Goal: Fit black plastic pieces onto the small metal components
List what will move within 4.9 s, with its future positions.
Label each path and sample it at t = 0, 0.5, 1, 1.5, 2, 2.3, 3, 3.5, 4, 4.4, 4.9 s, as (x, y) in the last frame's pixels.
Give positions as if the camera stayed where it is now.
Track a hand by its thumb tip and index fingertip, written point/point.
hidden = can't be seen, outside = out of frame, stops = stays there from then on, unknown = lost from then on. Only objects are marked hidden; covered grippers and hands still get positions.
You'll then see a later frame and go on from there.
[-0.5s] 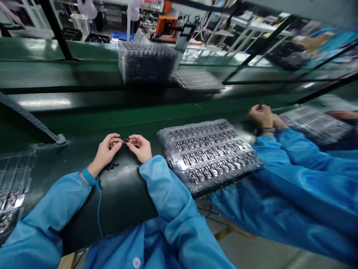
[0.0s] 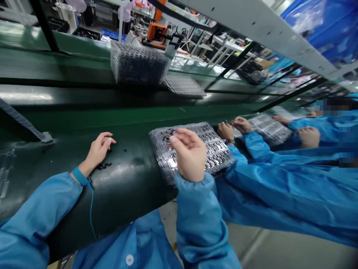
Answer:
small metal component: (169, 140) (164, 133) stops
small black plastic piece: (125, 150) (125, 150) (125, 150) (122, 150) (124, 147) (125, 136) (124, 135) (123, 137) stops
left hand: (111, 139)/(112, 135) (114, 140)/(114, 137) (114, 141)/(115, 138) (116, 142)/(116, 140) stops
right hand: (170, 137)/(175, 130) (165, 133)/(166, 130) (177, 133)/(178, 132) (124, 151)/(122, 149) (122, 147)/(121, 145) (124, 136)/(126, 135) (126, 135)/(125, 133) (123, 137)/(124, 134) stops

